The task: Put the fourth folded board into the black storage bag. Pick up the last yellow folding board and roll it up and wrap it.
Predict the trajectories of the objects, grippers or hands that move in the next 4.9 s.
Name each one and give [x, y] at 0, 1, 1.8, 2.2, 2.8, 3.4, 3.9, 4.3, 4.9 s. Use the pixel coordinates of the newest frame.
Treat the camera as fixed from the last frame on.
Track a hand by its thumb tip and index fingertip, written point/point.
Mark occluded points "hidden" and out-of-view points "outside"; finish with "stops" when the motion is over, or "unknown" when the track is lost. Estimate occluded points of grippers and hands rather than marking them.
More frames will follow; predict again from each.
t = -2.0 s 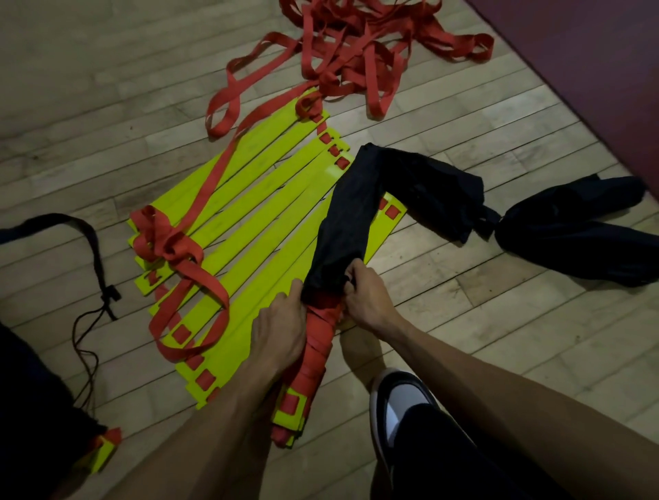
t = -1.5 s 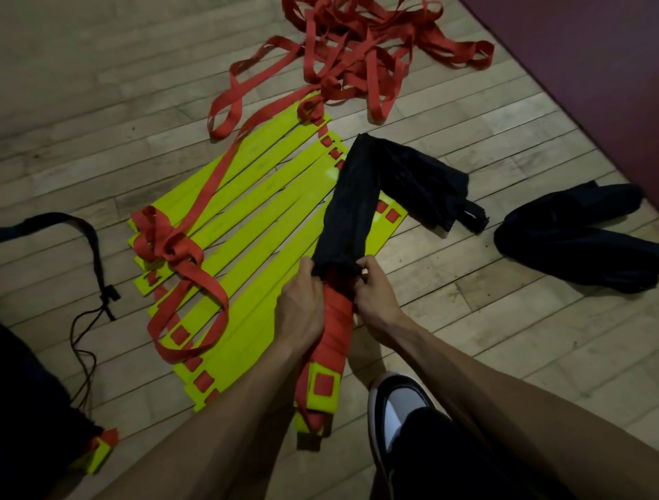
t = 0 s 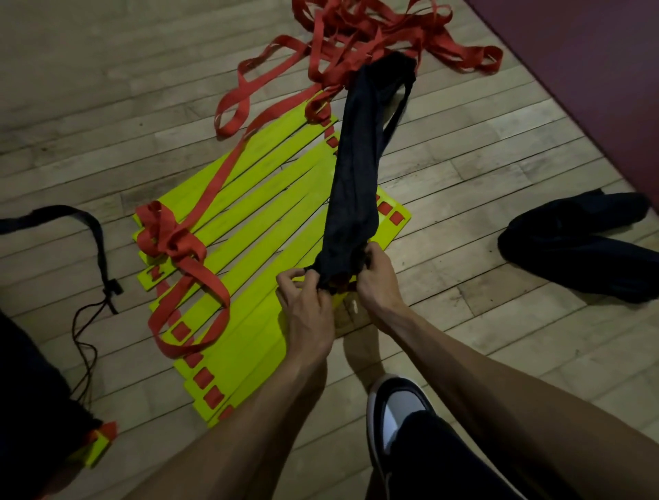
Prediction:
long black storage bag: [358, 170] [353, 194] [325, 207] [170, 210] outside [19, 339] stops
yellow slat ladder with long red straps: [266, 239] [266, 239] [266, 239] [266, 239] [266, 239] [266, 239] [275, 242] stops
left hand: [315, 288]/[321, 285] [332, 322]/[327, 324] [324, 240]/[318, 242] [160, 240]/[175, 258] outside [218, 317]/[220, 313] [302, 342]/[289, 311] [283, 340]/[284, 323] [286, 332]/[271, 326]
right hand: [355, 268]/[350, 258] [333, 263]/[366, 253] [311, 266]/[307, 241] [177, 282]/[166, 251] [37, 390]/[11, 380] [232, 319]/[234, 304] [338, 326]/[318, 299] [322, 319]/[307, 298] [316, 323]/[298, 300]

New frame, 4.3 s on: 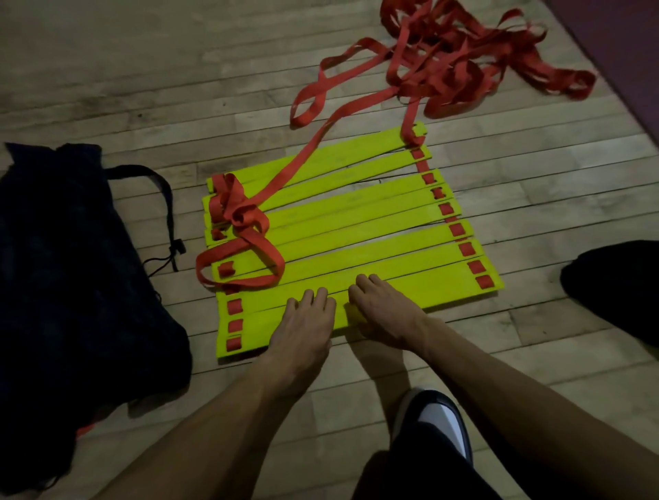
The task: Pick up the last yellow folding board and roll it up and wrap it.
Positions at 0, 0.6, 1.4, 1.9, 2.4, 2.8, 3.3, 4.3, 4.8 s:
yellow slat ladder with long red straps: [340, 235] [336, 234] [337, 233] [335, 233] [337, 245] [337, 246] [336, 247] [339, 266] [341, 266]
left hand: [324, 327]/[327, 311] [330, 319]/[315, 311] [329, 323]/[314, 305] [295, 324]/[308, 299] [331, 347]/[315, 296] [295, 320]/[307, 306] [295, 321]/[298, 301] [298, 319]/[304, 295] [294, 309]/[304, 298]
right hand: [364, 315]/[353, 292] [358, 317]/[345, 292] [343, 325]/[338, 291] [347, 305]/[339, 283] [345, 328]/[333, 285] [354, 307]/[338, 282] [359, 307]/[341, 278] [363, 309]/[347, 283] [365, 308]/[354, 286]

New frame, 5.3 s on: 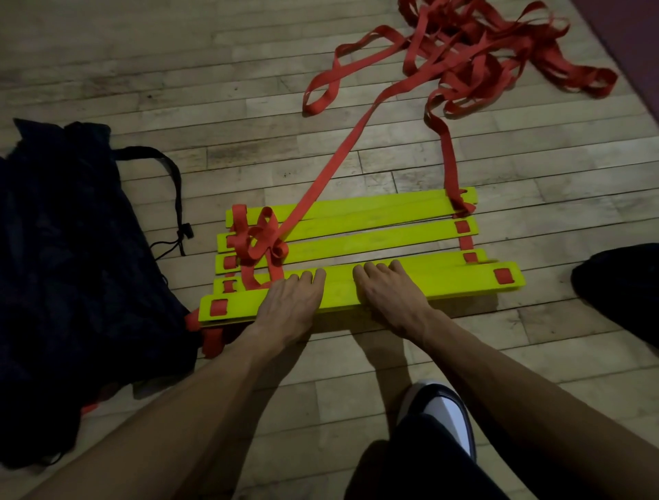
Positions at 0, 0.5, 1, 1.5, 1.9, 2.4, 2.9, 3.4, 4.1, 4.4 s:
yellow slat ladder with long red straps: [350, 258] [351, 271] [352, 272] [353, 277] [353, 283] [354, 286] [357, 289] [356, 290] [346, 293] [352, 311]
left hand: [300, 291]/[316, 271] [306, 298]/[315, 281] [310, 298]/[316, 274] [304, 300]/[313, 267] [317, 300]/[314, 274] [305, 293]/[317, 262] [310, 305]/[314, 274] [303, 300]/[311, 277] [316, 315]/[308, 280] [317, 273]/[297, 289]
right hand: [375, 301]/[360, 268] [374, 306]/[362, 277] [368, 298]/[362, 268] [368, 312]/[360, 267] [373, 291]/[365, 269] [374, 296]/[366, 267] [375, 304]/[364, 270] [373, 301]/[370, 272] [375, 311]/[372, 271] [386, 306]/[377, 291]

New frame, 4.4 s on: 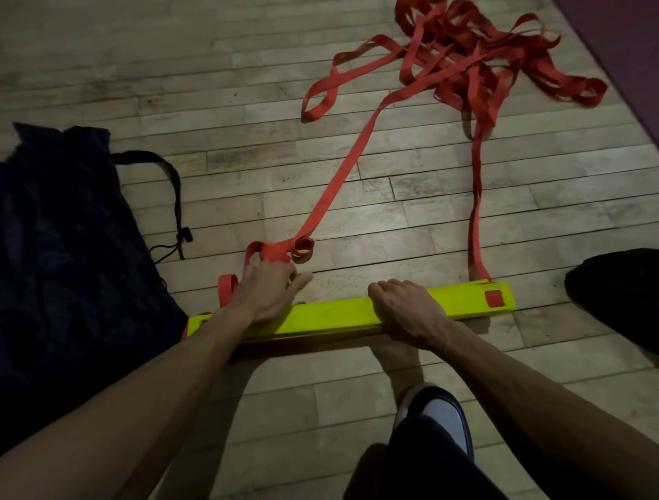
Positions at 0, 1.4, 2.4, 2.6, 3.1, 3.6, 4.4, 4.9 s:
yellow slat ladder with long red straps: [350, 314] [357, 307] [346, 320] [385, 313] [391, 315] [399, 317] [405, 312] [415, 322]
left hand: [316, 277]/[296, 293] [319, 266]/[326, 263] [254, 298]/[237, 323] [273, 288]/[269, 308] [297, 298]/[284, 307] [291, 277]/[292, 288] [281, 290]/[264, 296] [230, 231]/[236, 258]
right hand: [384, 310]/[375, 295] [382, 309]/[373, 291] [373, 328]/[356, 292] [327, 338]/[315, 296] [343, 332]/[310, 292] [350, 340]/[328, 309] [346, 322]/[326, 295] [353, 330]/[331, 301]

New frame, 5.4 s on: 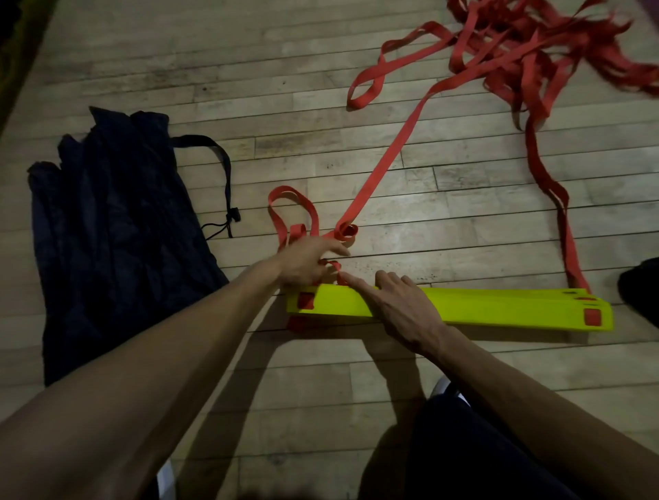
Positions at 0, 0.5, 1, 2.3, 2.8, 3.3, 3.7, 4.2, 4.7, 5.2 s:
yellow slat ladder with long red straps: [450, 307] [446, 310] [447, 303] [285, 308] [282, 341] [294, 346] [304, 353] [300, 353] [297, 361] [310, 369]
left hand: [333, 266]/[346, 257] [284, 206]/[282, 181] [319, 283]/[304, 280] [354, 270]/[353, 279] [370, 286]/[361, 281] [374, 291]/[365, 285] [398, 303]/[387, 293] [389, 286]/[390, 294] [401, 299]/[400, 312] [435, 372]/[400, 278]
right hand: [384, 304]/[343, 263] [383, 315]/[350, 288] [385, 310]/[365, 286] [379, 302]/[371, 281] [394, 318]/[385, 279] [444, 272]/[454, 261] [432, 289]/[433, 284] [393, 297]/[390, 294] [398, 298]/[384, 282] [401, 289]/[410, 289]

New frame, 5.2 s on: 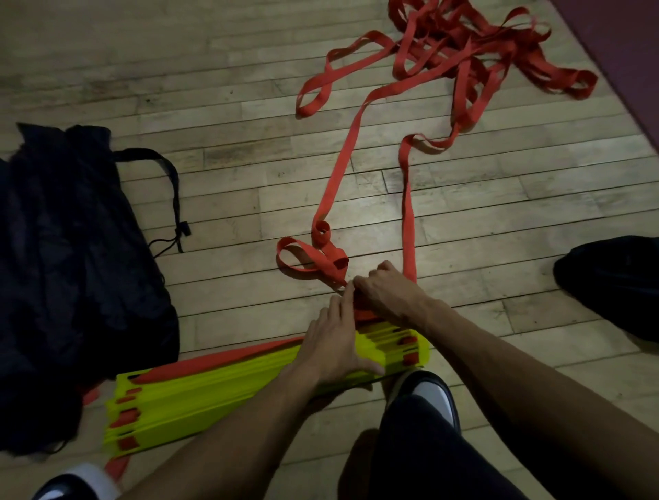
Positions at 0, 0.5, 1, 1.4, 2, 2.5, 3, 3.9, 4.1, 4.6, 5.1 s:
yellow slat ladder with long red straps: [266, 381] [255, 375] [266, 357] [273, 339] [351, 250] [315, 329] [297, 336] [295, 343] [290, 350] [302, 351] [300, 346]
left hand: [389, 371]/[353, 281] [360, 369]/[370, 300] [358, 356]/[375, 310] [347, 324]/[350, 292] [347, 288]/[327, 234] [345, 269]/[344, 269] [341, 291]/[328, 269] [348, 295]/[334, 274] [338, 296]/[328, 268] [348, 289]/[346, 305] [363, 286]/[337, 268]
right hand: [354, 292]/[363, 291] [365, 301]/[369, 297] [377, 301]/[384, 303] [382, 294]/[390, 296] [344, 261]/[358, 287] [356, 269]/[352, 278] [347, 267]/[356, 288] [349, 257]/[364, 284] [334, 254]/[347, 282] [344, 263]/[343, 277] [345, 255]/[349, 270]

